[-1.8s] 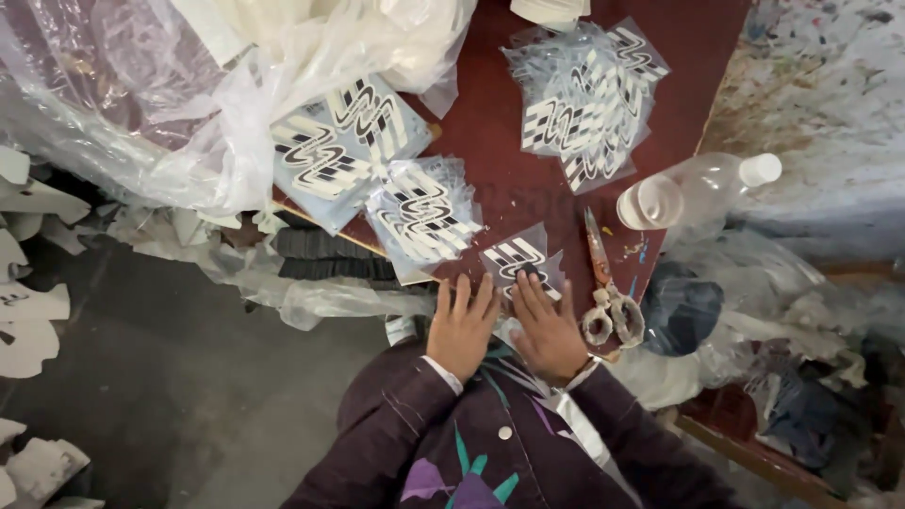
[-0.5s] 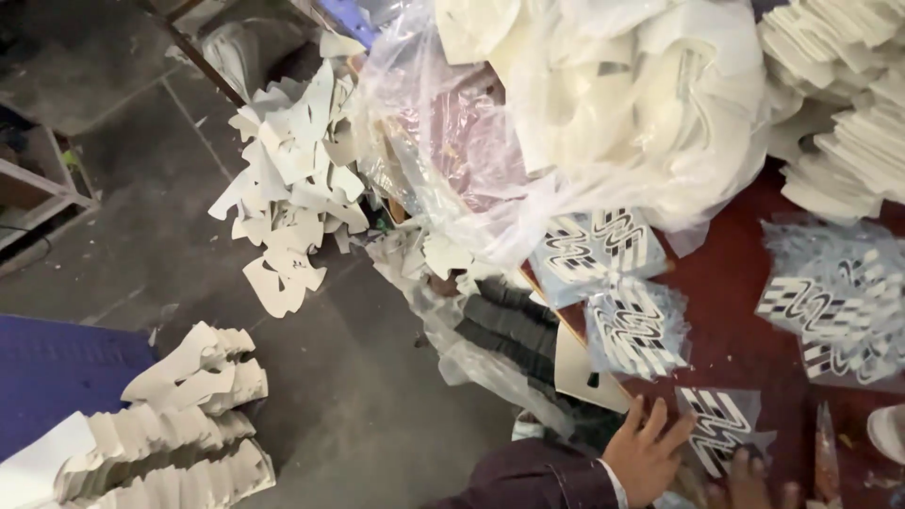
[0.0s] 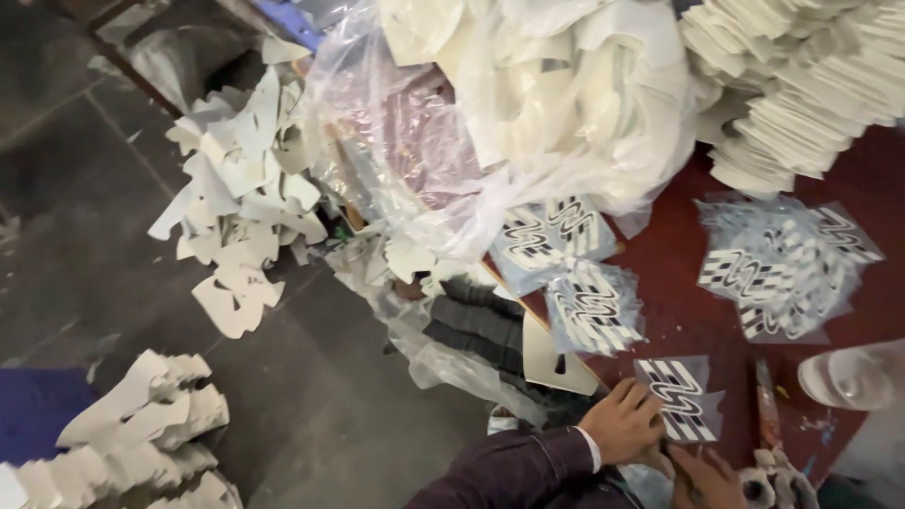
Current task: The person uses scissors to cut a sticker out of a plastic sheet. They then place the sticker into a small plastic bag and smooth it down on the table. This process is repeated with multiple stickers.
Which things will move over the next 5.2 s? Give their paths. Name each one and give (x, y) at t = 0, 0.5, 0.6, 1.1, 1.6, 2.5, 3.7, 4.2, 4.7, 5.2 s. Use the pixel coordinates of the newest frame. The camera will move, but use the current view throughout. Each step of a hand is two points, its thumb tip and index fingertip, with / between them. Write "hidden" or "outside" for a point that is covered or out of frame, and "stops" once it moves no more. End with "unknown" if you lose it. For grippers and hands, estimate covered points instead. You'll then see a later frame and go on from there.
clear sticker with black and white logo: (679, 399) (691, 346) (651, 296) (592, 309) stops
stack of clear logo stickers: hidden hidden hidden hidden hidden hidden (553, 412) (550, 397) (549, 391) (572, 439)
small black rubbing pad: (679, 450) (714, 484) (712, 467) (751, 436) (795, 402) hidden hidden hidden (804, 432) (804, 432)
left hand: (650, 437)/(656, 422) (650, 348)/(672, 324) (629, 334)/(653, 310) (585, 382)/(598, 363) (542, 399)/(547, 381) (511, 391)/(507, 373) (509, 384)/(538, 375) (502, 361)/(540, 355) (511, 370)/(557, 355) (535, 414)/(558, 414)
right hand: (683, 466)/(676, 449) (718, 487)/(718, 466) (721, 480)/(722, 463) (760, 469)/(757, 449) (793, 400)/(815, 381) (823, 266)/(826, 247) (700, 296)/(730, 271) (715, 295)/(718, 287) (560, 438)/(564, 411) (597, 398)/(605, 379)

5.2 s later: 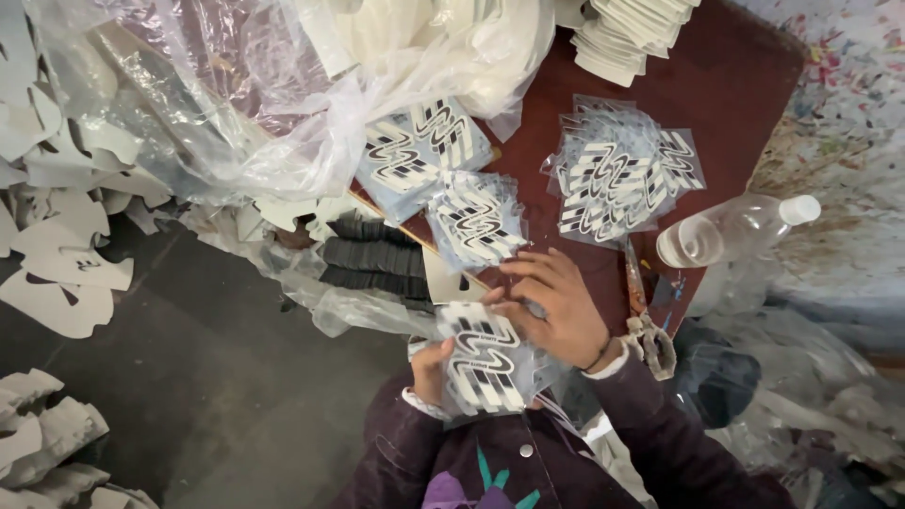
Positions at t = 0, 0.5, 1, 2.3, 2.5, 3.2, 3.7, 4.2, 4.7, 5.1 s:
rusty scissors with wrapped handles: (639, 311) (639, 311) (639, 311) (639, 311) (639, 311) (639, 311) (639, 311) (629, 333) (614, 406) (578, 374)
stack of clear logo stickers: (485, 356) (494, 353) (489, 360) (468, 349) (473, 333) (557, 314) (598, 298) (503, 296) (522, 296) (511, 294)
left hand: (447, 342)/(468, 334) (448, 333)/(501, 287) (432, 321)/(499, 291) (447, 329)/(464, 269) (472, 332)/(470, 268) (532, 305)/(561, 309) (552, 296)/(561, 286) (479, 282)/(478, 276) (498, 276)/(498, 270) (489, 268)/(491, 266)
right hand: (501, 315)/(505, 294) (506, 363)/(506, 281) (508, 392)/(507, 285) (611, 222)/(607, 212) (547, 293)/(535, 281) (597, 322)/(607, 311) (657, 340)/(682, 314) (629, 368)/(636, 360) (607, 446)/(599, 441) (597, 415)/(562, 371)

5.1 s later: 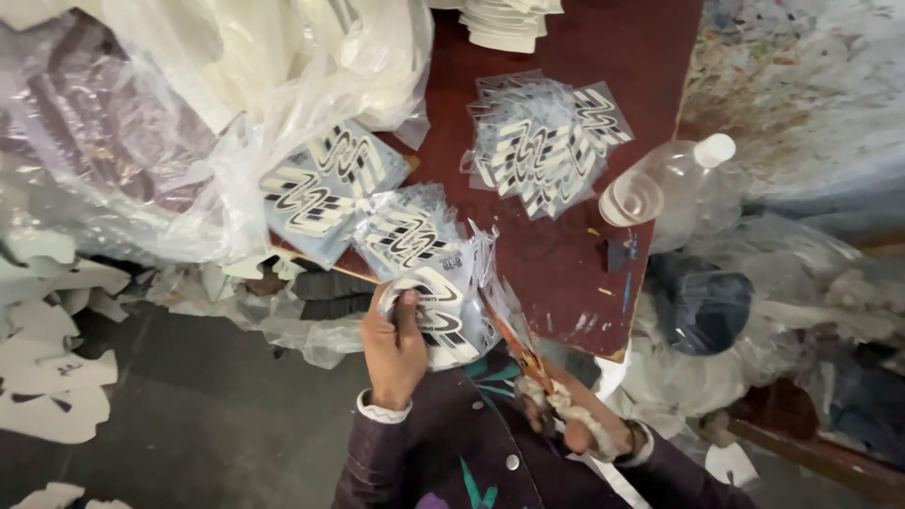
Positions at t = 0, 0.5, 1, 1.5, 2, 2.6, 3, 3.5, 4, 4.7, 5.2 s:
rusty scissors with wrapped handles: (534, 368) (545, 373) (549, 340) (522, 374) (521, 367) (518, 353) (520, 354) (529, 355) (505, 389) (514, 372) (520, 382)
stack of clear logo stickers: (440, 311) (424, 316) (435, 319) (412, 323) (437, 342) (459, 344) (466, 347) (399, 320) (413, 315) (434, 333) (457, 337)
left hand: (409, 292)/(413, 288) (384, 299)/(391, 297) (392, 304)/(395, 297) (368, 312)/(373, 305) (396, 328)/(401, 314) (421, 348)/(431, 310) (434, 358)/(444, 314) (363, 307)/(359, 287) (373, 292)/(381, 284) (396, 331)/(389, 299) (418, 359)/(410, 307)
right hand: (560, 406)/(523, 366) (575, 397)/(525, 380) (561, 360)/(536, 387) (548, 403)/(521, 403) (538, 393)/(502, 373) (493, 417)/(494, 376) (497, 413)/(499, 364) (551, 440)/(514, 381) (514, 472)/(482, 401) (491, 389)/(511, 364) (501, 389)/(509, 360)

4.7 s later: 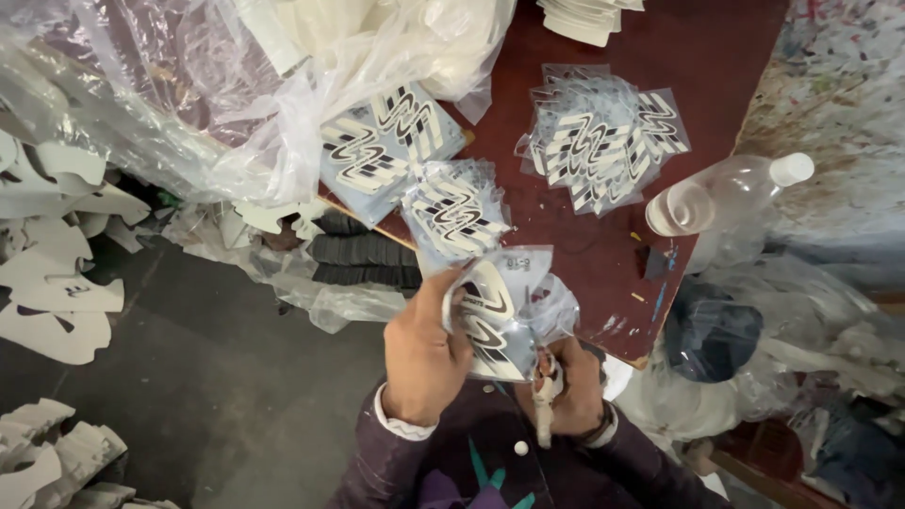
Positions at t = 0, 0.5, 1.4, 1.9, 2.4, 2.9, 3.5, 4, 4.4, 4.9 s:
rusty scissors with wrapped handles: (544, 368) (549, 378) (550, 387) (579, 356) (550, 367) (548, 365) (514, 387) (550, 344) (577, 345) (605, 317)
stack of clear logo stickers: (495, 314) (517, 321) (516, 326) (510, 311) (474, 289) (479, 295) (415, 238) (480, 241) (537, 239) (357, 236)
left hand: (455, 305)/(456, 271) (469, 337)/(476, 283) (468, 332)/(478, 286) (470, 319)/(481, 275) (438, 282)/(438, 244) (441, 272)/(438, 246) (376, 215)/(383, 205) (443, 222)/(439, 209) (501, 223)/(497, 206) (336, 225)/(346, 227)
right hand: (522, 380)/(546, 359) (532, 382)/(546, 355) (513, 403)/(522, 364) (550, 432)/(545, 364) (531, 429)/(550, 329) (509, 430)/(524, 364) (575, 482)/(514, 391) (519, 422)/(544, 303) (532, 373)/(559, 336) (601, 345)/(623, 341)

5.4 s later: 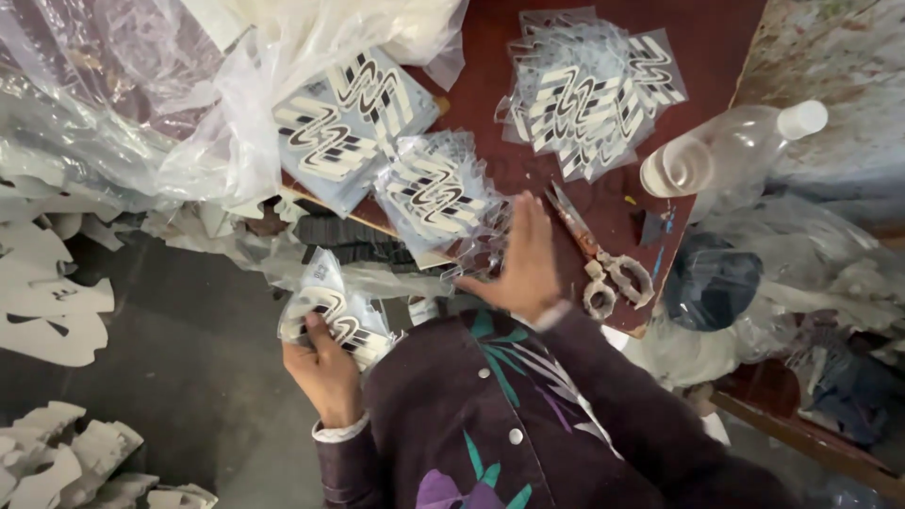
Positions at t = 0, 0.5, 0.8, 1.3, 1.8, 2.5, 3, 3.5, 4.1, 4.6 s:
rusty scissors with wrapped handles: (597, 254) (597, 254) (597, 254) (617, 240) stops
stack of clear logo stickers: (334, 317) (356, 330) (419, 301) (449, 307) (519, 278) (522, 256) (528, 245) (534, 249) (534, 258) (535, 259)
small black rubbing pad: (652, 228) (652, 228) (652, 228) (652, 228) (675, 242) (531, 262) (510, 243) (534, 267) (542, 301) (565, 280)
left hand: (309, 314)/(314, 304) (337, 317)/(344, 312) (399, 287)/(408, 281) (429, 296)/(433, 289) (508, 281)/(492, 259) (507, 284)/(493, 255) (514, 296)/(491, 251) (520, 286)/(485, 245) (500, 264)/(487, 251) (437, 224)/(413, 204)
right hand: (466, 283)/(523, 203) (593, 373)/(583, 356) (630, 357)/(654, 339) (606, 253)/(629, 234) (665, 243)/(678, 237) (533, 315)/(537, 263) (519, 294)/(505, 236) (552, 308)/(532, 260) (568, 324)/(547, 308) (589, 281)/(576, 267)

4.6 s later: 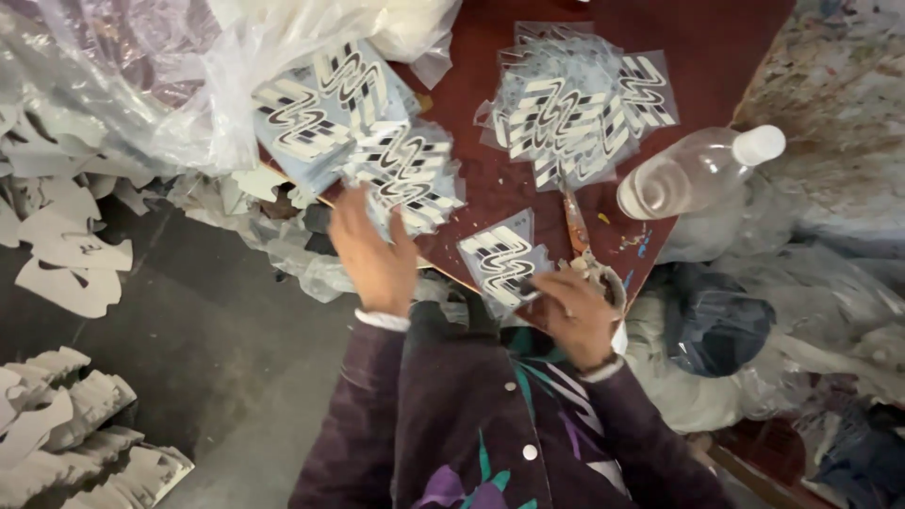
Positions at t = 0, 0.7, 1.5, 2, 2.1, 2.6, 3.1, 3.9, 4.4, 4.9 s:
stack of clear logo stickers: (505, 263) (497, 265) (504, 262) (506, 266) (509, 265) (507, 274) (503, 269) (491, 264) (484, 263) (491, 269)
small black rubbing pad: (532, 287) hidden hidden (515, 289) (521, 304) (540, 306) (576, 296) (525, 276) (522, 271) (520, 267)
left hand: (405, 215)/(382, 193) (489, 301)/(464, 256) (475, 286)/(468, 255) (481, 274)/(461, 248) (482, 272)/(464, 242) (468, 265)/(461, 248) (480, 267)/(467, 243) (443, 271)/(434, 241) (460, 296)/(454, 254) (457, 288)/(444, 247)
right hand: (557, 292)/(544, 275) (483, 317)/(502, 238) (504, 335)/(517, 264) (533, 330)/(513, 298) (538, 323)/(516, 302) (551, 312)/(546, 301) (588, 292)/(586, 283) (527, 300)/(522, 282) (468, 321)/(486, 241) (508, 352)/(512, 277)

